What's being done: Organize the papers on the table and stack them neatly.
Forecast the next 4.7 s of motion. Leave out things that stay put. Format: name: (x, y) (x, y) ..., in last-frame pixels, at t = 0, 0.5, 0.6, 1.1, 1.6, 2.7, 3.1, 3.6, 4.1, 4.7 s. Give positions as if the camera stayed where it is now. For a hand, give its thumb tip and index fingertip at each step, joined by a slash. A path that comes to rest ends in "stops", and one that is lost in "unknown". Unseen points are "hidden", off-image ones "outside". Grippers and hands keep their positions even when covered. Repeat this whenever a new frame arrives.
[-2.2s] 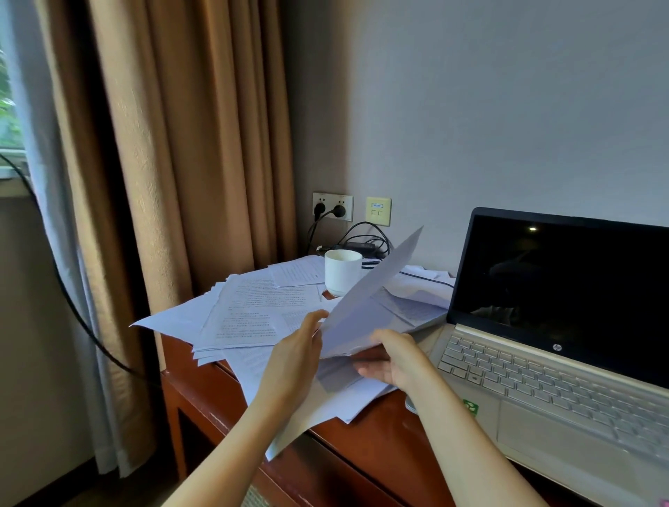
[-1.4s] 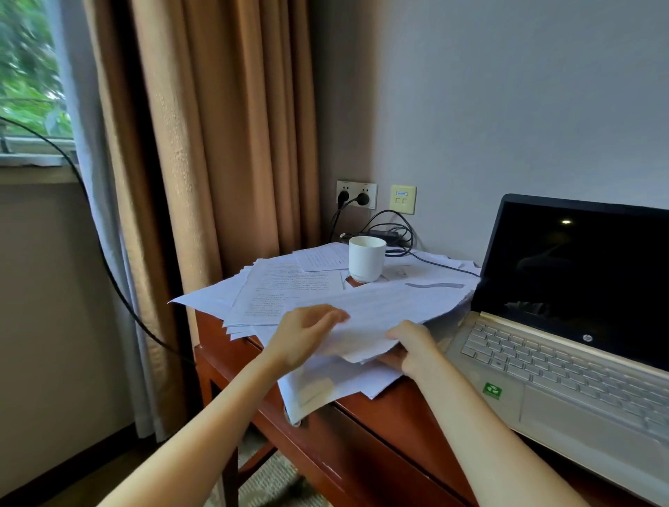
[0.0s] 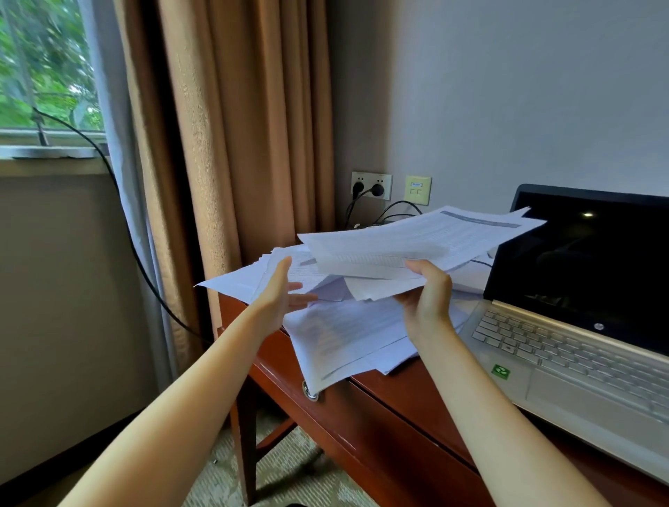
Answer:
stack of printed papers: (413, 249) (394, 260) (387, 263) (346, 244) (353, 266) (384, 259) (352, 267) (316, 267) (316, 271) (319, 271)
paper with printed text: (298, 272) hidden hidden hidden hidden (297, 272) (282, 273) (306, 275) (327, 284) (339, 288)
left hand: (290, 255)/(294, 263) (298, 238)/(310, 260) (316, 259)/(312, 260) (260, 251)/(267, 240) (286, 235)/(277, 228) (277, 294)/(257, 279) (272, 277)/(267, 276) (310, 297)/(317, 285) (300, 297)/(310, 281) (308, 286)/(317, 281)
right hand: (403, 263)/(404, 243) (377, 280)/(377, 267) (372, 286)/(372, 275) (431, 281)/(437, 259) (426, 258)/(431, 251) (400, 289)/(399, 281) (359, 293)/(360, 275) (332, 288)/(329, 284) (364, 292)/(362, 291) (395, 295)/(391, 296)

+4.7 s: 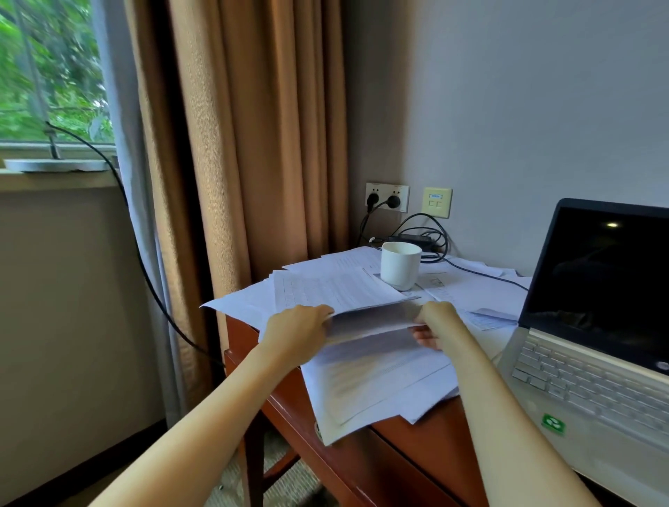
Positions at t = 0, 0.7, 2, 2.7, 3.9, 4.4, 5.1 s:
stack of printed papers: (334, 295) (338, 316) (392, 307) (410, 270) hidden hidden (392, 267)
paper with printed grid: (371, 371) (399, 363) hidden hidden hidden hidden hidden
left hand: (322, 311)/(333, 305) (360, 345)/(350, 356) (312, 316)/(300, 309) (328, 309)/(327, 318) unknown
right hand: (418, 321)/(415, 323) (435, 303)/(440, 320) (442, 284)/(445, 283) (455, 241)/(439, 237) unknown

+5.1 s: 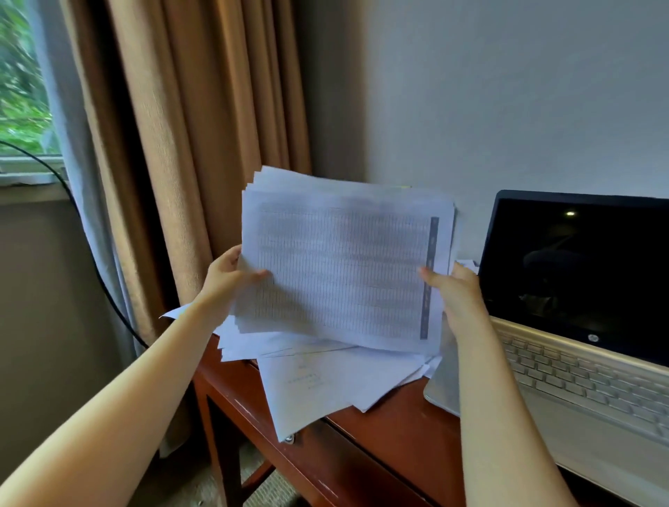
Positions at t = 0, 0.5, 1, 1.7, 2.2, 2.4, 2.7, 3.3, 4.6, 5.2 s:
stack of printed papers: (345, 263) (336, 271) (336, 269) (365, 270) (357, 267) (357, 267) (351, 275) (315, 326) (277, 351) (281, 377)
paper with handwritten notes: hidden hidden hidden (287, 320) (300, 317) (309, 319) (317, 335) (275, 367) hidden hidden
left hand: (269, 269)/(259, 245) (267, 262)/(257, 253) (261, 261)/(254, 264) (235, 326)/(221, 325) (261, 323)/(243, 317) (269, 328)/(251, 322) (285, 348)/(272, 338) (257, 347)/(244, 341) (234, 334)/(215, 335) (240, 343)/(226, 348)
right hand: (415, 267)/(420, 259) (394, 273)/(417, 255) (405, 265)/(417, 255) (398, 289)/(401, 286) (378, 299)/(381, 289) (374, 296)/(379, 287) (369, 299)/(370, 289) (374, 312)/(382, 312) (330, 358)/(323, 346) (334, 361)/(323, 356)

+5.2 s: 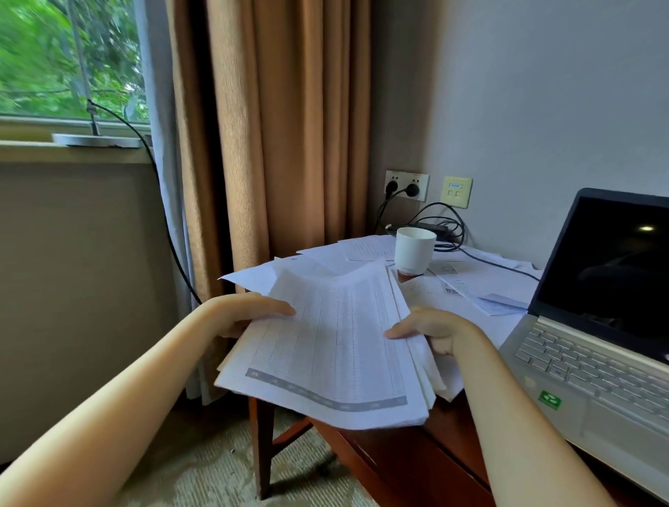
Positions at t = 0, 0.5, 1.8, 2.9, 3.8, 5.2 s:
stack of printed papers: (332, 345) (342, 332) (372, 225) (386, 238) (381, 255) (314, 272)
left hand: (298, 308)/(283, 312) (291, 303)/(276, 304) (327, 219)/(322, 214) (301, 221)/(299, 214) (317, 224)/(307, 213) (288, 281)/(279, 275)
right hand: (384, 339)/(373, 332) (389, 317)/(377, 305) (446, 249)/(438, 239) (463, 251)/(469, 244) (447, 256)/(457, 242) (365, 338)/(364, 313)

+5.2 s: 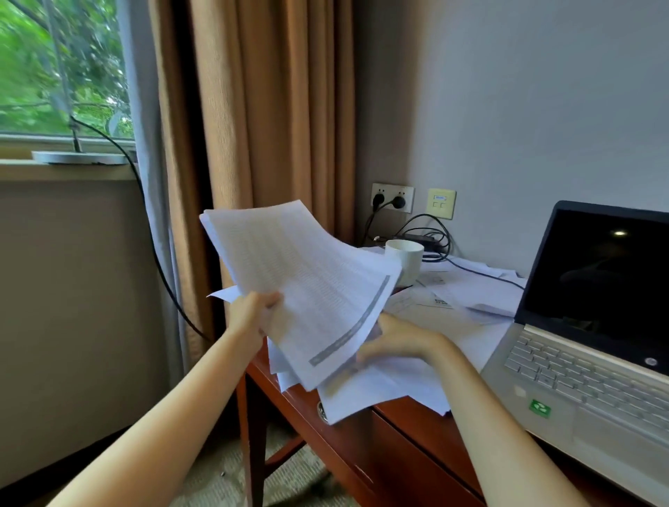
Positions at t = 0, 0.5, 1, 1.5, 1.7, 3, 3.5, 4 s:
stack of printed papers: (305, 287) (278, 309) (285, 321) (274, 319) (278, 324) (292, 322) (311, 345) (313, 357)
white sheet with narrow table: (423, 382) (423, 382) (401, 337) (404, 356) (387, 344) (401, 343) (339, 308) (276, 360)
left hand: (280, 298)/(270, 291) (247, 316)/(244, 309) (247, 322)/(240, 316) (236, 321)/(227, 319) (241, 324)/(234, 319) (249, 328)/(246, 315) (272, 333)/(269, 327) (258, 299)/(268, 320)
right hand: (359, 354)/(356, 328) (398, 384)/(380, 344) (405, 365)/(398, 351) (412, 345)/(412, 329) (401, 394)/(378, 323) (421, 324)/(418, 320) (374, 302)/(370, 312) (367, 353)/(324, 365)

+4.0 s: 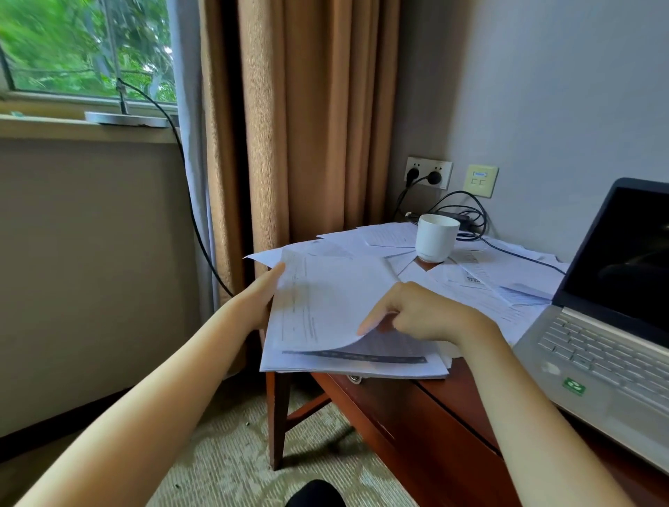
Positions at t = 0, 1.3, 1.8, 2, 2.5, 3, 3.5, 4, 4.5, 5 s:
stack of printed papers: (345, 319) (413, 208) (394, 194) (384, 175) (419, 224) (414, 241) (446, 236) (484, 281) (461, 322) (451, 325)
white sheet with narrow table: (332, 298) (413, 207) (395, 194) (385, 174) (419, 223) (415, 241) (446, 235) (484, 281) (461, 322) (451, 325)
left hand: (293, 261)/(302, 282) (370, 172)/(363, 168) (355, 177)/(352, 173) (345, 185)/(341, 189) (339, 213)/(338, 204) (347, 204)/(338, 198) (348, 224)/(334, 218) (368, 294)/(372, 275) (348, 287)/(364, 272) (351, 262)/(365, 253)
right hand: (399, 319)/(356, 326) (479, 222)/(473, 216) (448, 241)/(474, 232) (447, 245)/(446, 243) (501, 242)/(503, 234) (489, 241)/(492, 237) (516, 245)/(515, 249) (542, 289)/(542, 296) (542, 327)/(551, 330) (503, 298)/(524, 272)

